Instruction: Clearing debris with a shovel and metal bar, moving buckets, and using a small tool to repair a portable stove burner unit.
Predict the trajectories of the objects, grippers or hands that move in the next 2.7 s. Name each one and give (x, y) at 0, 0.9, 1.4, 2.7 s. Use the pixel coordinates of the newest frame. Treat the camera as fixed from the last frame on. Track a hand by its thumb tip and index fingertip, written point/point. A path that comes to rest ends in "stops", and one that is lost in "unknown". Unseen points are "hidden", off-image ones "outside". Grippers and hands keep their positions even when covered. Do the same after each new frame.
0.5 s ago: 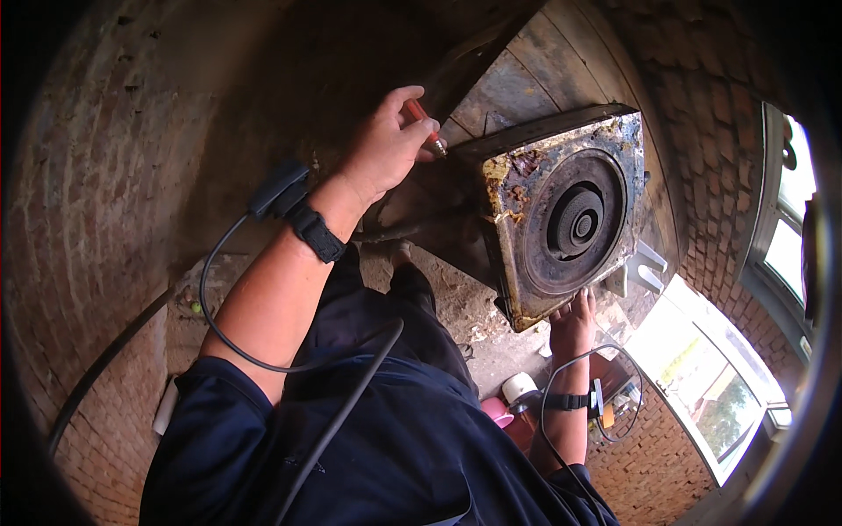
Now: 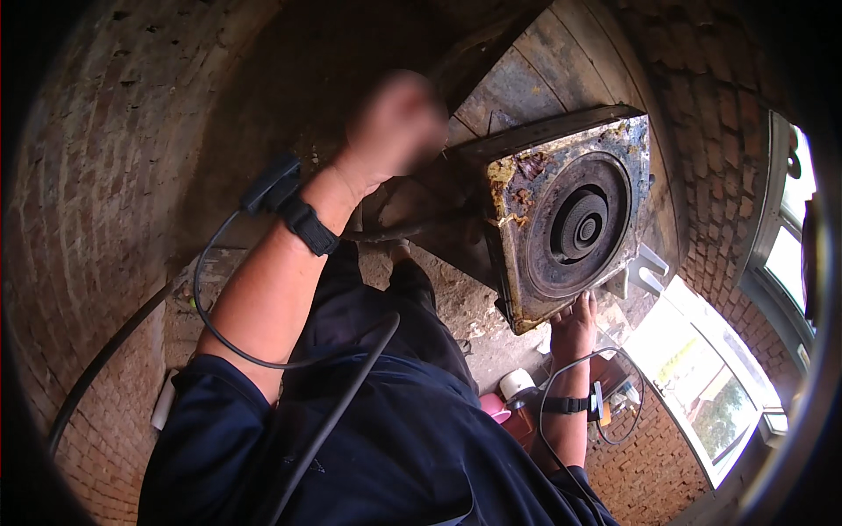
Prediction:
left hand: (426, 115)/(425, 88) (422, 115)/(428, 95) (434, 120)/(426, 96) (441, 125)/(435, 90)

